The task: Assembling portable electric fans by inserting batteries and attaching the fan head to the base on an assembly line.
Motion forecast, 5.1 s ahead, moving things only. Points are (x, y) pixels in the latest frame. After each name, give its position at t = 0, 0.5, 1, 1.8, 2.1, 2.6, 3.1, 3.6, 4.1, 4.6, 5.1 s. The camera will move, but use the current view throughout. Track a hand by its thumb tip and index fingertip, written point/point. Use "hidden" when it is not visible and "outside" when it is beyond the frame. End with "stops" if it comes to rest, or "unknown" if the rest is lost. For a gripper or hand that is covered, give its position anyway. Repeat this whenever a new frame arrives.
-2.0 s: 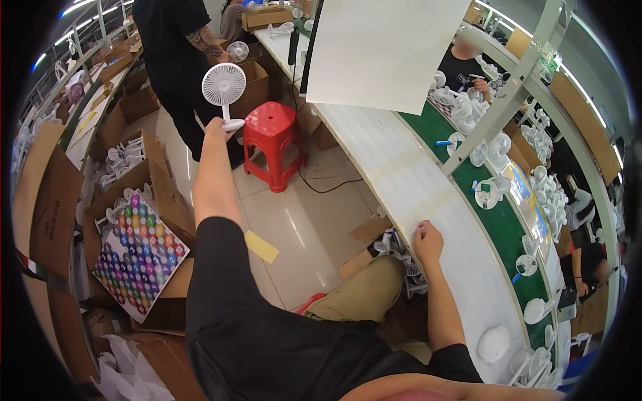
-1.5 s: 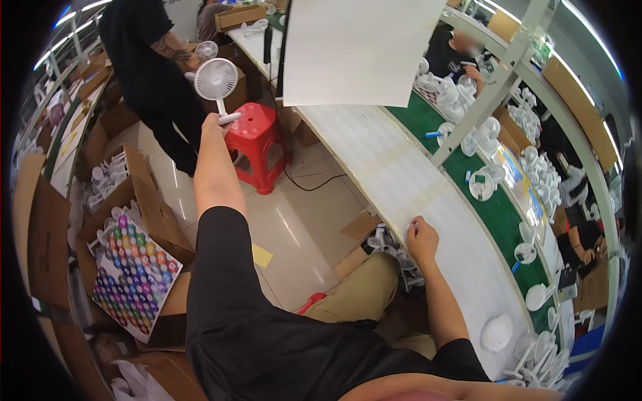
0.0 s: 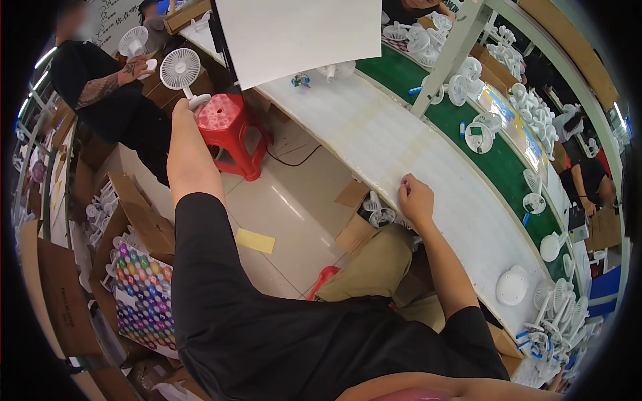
white portable fan: (185, 79) (174, 90) (171, 109) hidden hidden hidden hidden hidden hidden hidden hidden
white portable fan with open base: (534, 194) (534, 194) (534, 194) (534, 194) (534, 194) (534, 194) (521, 196) (530, 195) (569, 282) (584, 309) (582, 285)
white portable fan with open base: (483, 132) (483, 132) (483, 132) (483, 132) (483, 132) (483, 132) (483, 132) (475, 133) (475, 162) (450, 156) (458, 138)
left hand: (186, 99)/(187, 97) (172, 104)/(170, 103) (169, 120)/(166, 117) (193, 50)/(199, 51) (347, 267)/(356, 268) (433, 181)/(436, 175) (411, 179)/(411, 173) (466, 122)/(466, 122) (465, 137)/(462, 141) (429, 140)/(432, 144) (442, 117)/(447, 122)
right hand: (405, 189)/(405, 186) (405, 185)/(405, 182) (417, 192)/(416, 190) (413, 195)/(412, 192) (415, 233)/(412, 227) (458, 241)/(457, 236) (519, 200)/(530, 200) (530, 192)/(531, 199) (571, 298)/(569, 295) (584, 320)/(586, 319) (573, 299)/(580, 298)

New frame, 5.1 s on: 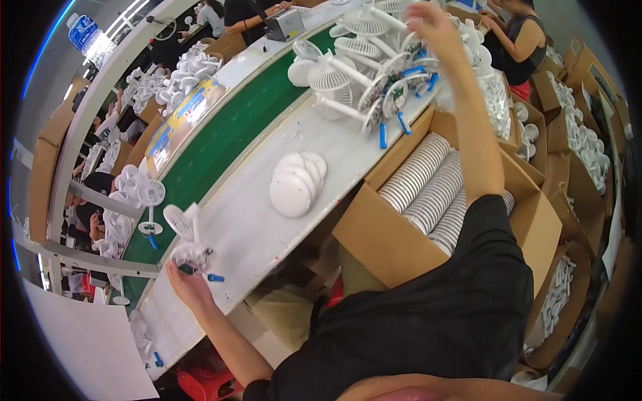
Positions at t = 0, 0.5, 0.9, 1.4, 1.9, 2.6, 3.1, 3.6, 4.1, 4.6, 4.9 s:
white portable fan with open base: (189, 241) (274, 113) (360, 24) (401, 5) (387, 19) stops
white portable fan: (151, 209) (151, 209) (151, 209) (151, 209) (151, 209) (151, 209) (185, 154) (193, 163) (259, 221) (255, 230) (258, 227)
blue cylindrical battery: (152, 243) (152, 243) (152, 243) (152, 243) (152, 243) (152, 243) (152, 243) (208, 169) (271, 245) (279, 242) (285, 240)
left hand: (171, 264)/(175, 256) (269, 148)/(273, 133) (335, 172)/(342, 160) (291, 264)/(291, 259) (311, 245)/(313, 240) (241, 210)/(242, 206) (172, 177)/(170, 171) (179, 164)/(183, 157) (262, 188)/(263, 182) (286, 232)/(258, 226) (278, 220)/(263, 214)
right hand: (406, 24)/(406, 6) (288, 128)/(293, 112) (408, 7)/(405, 13) (418, 5)/(427, 3) (405, 16)/(431, 10) (271, 162)/(263, 158) (266, 179)/(264, 177) (264, 174)/(263, 173) (280, 188)/(270, 204) (283, 203)/(262, 209) (288, 202)/(267, 201)

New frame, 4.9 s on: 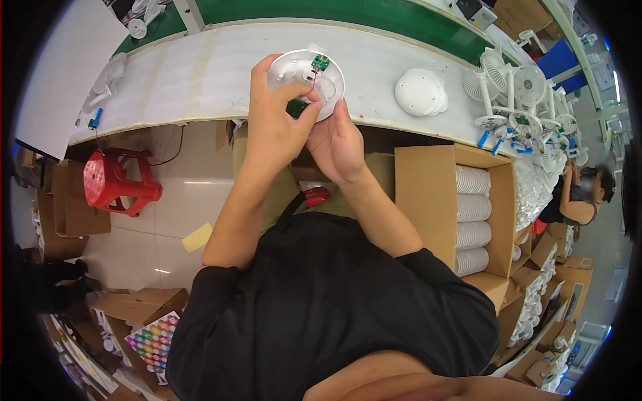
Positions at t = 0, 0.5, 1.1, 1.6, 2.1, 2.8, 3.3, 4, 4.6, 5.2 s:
white portable fan: (306, 84) (298, 91) (294, 85) (352, 62) (366, 53) (373, 51) (385, 46) (341, 40) (344, 54) (308, 68)
blue cylindrical battery: (311, 127) (332, 129) (331, 130) (346, 122) (337, 98) (306, 70) (309, 67) (305, 71) (295, 92) hidden
round white base cover: (418, 94) (418, 94) (418, 94) (418, 94) (418, 94) (418, 94) (408, 91) (377, 71) (345, 95) (312, 99)
left hand: (311, 104)/(307, 83) (296, 93)/(296, 87) (291, 93)/(293, 83) (300, 86)/(307, 76) (291, 90)/(300, 77) (291, 70)/(282, 65) (288, 76)/(286, 66) (275, 80)/(275, 65) (286, 95)/(278, 70) (280, 114)/(263, 85)
right hand: (336, 100)/(316, 79) (331, 73)/(327, 54) (311, 74)/(301, 69) (350, 119)/(355, 103) (354, 109)/(347, 94) (330, 83)/(328, 65) (412, 98)/(437, 94) (381, 83)/(401, 61) (358, 104)/(372, 70) (318, 100)/(337, 70)

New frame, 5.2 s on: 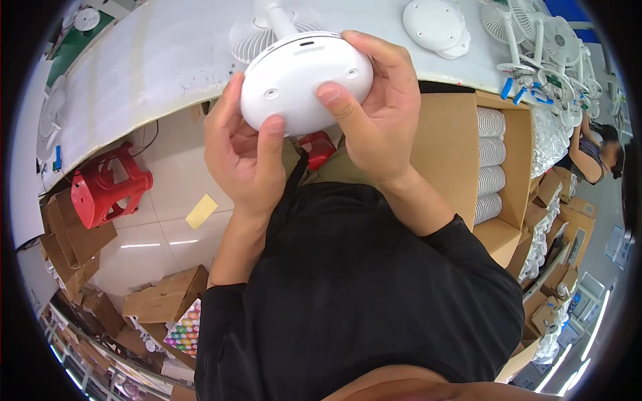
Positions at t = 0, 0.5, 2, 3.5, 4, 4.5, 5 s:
white portable fan: (296, 65) (299, 59) (382, 217) (396, 225) (342, 94) outside outside
round white base cover: (306, 85) (305, 84) (315, 233) (316, 247) (271, 185) outside outside
left hand: (264, 118)/(229, 76) (276, 130)/(234, 88) (219, 153)/(284, 147) (222, 184)/(310, 156) (169, 132)/(219, 124) (252, 40)/(252, 42) (224, 34)/(225, 37)
right hand: (317, 92)/(341, 38) (315, 109)/(334, 43) (307, 197)/(264, 123) (322, 246)/(285, 116) (278, 209)/(253, 130) outside (489, 120)/(498, 111)

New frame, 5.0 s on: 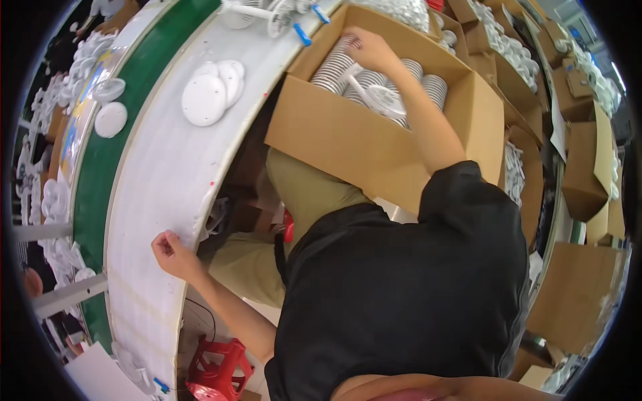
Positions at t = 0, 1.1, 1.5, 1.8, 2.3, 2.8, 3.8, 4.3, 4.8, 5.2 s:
white portable fan with open base: (373, 93) outside outside outside (227, 36) stops
white portable fan with open base: hidden (92, 273) (92, 273) (92, 273) (92, 273) (116, 234) (151, 234) (90, 146) hidden hidden
left hand: (168, 235)/(171, 235) (182, 241)/(183, 240) (190, 235)/(191, 235) (211, 222)/(212, 223) (209, 189)/(206, 186) (116, 235)/(113, 232) (156, 176)/(152, 166) (203, 197)/(203, 197) (220, 222)/(218, 219) (214, 264)/(214, 262)
right hand: (347, 50)/(344, 35) outside outside outside (224, 125)/(209, 132) (227, 153)/(221, 154) (180, 156)/(174, 152) (86, 120)/(90, 117) (110, 204)/(113, 208) outside

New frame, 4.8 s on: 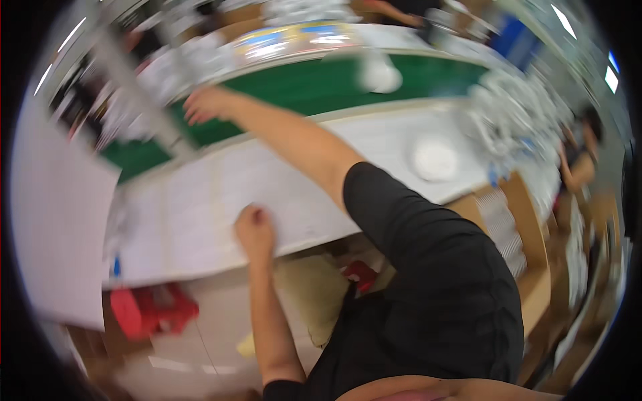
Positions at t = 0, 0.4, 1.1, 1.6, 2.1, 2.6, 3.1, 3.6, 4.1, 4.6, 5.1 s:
white portable fan with open base: (497, 129) (497, 129) (450, 80) (468, 52) (405, 100) (338, 147) (294, 161) (283, 164) (285, 156) (281, 154) (282, 160)
left hand: (263, 214)/(264, 212) (224, 236)/(226, 235) (172, 188)/(174, 188) (174, 192)/(176, 193) (242, 148)/(246, 124) (302, 181)/(308, 126) (279, 141)/(274, 151) (271, 148)/(262, 156) (280, 149)/(268, 144) (253, 144)/(249, 143) (257, 167)/(256, 157)
right hand: (200, 101)/(197, 106) (478, 121)/(474, 109) (433, 84)/(437, 75) (463, 53)/(468, 44) (445, 115)/(428, 88) (339, 131)/(318, 128) (306, 129)/(297, 128) (286, 153)/(277, 144) (276, 135)/(271, 132) (265, 136)/(262, 136) (269, 139)/(265, 134)

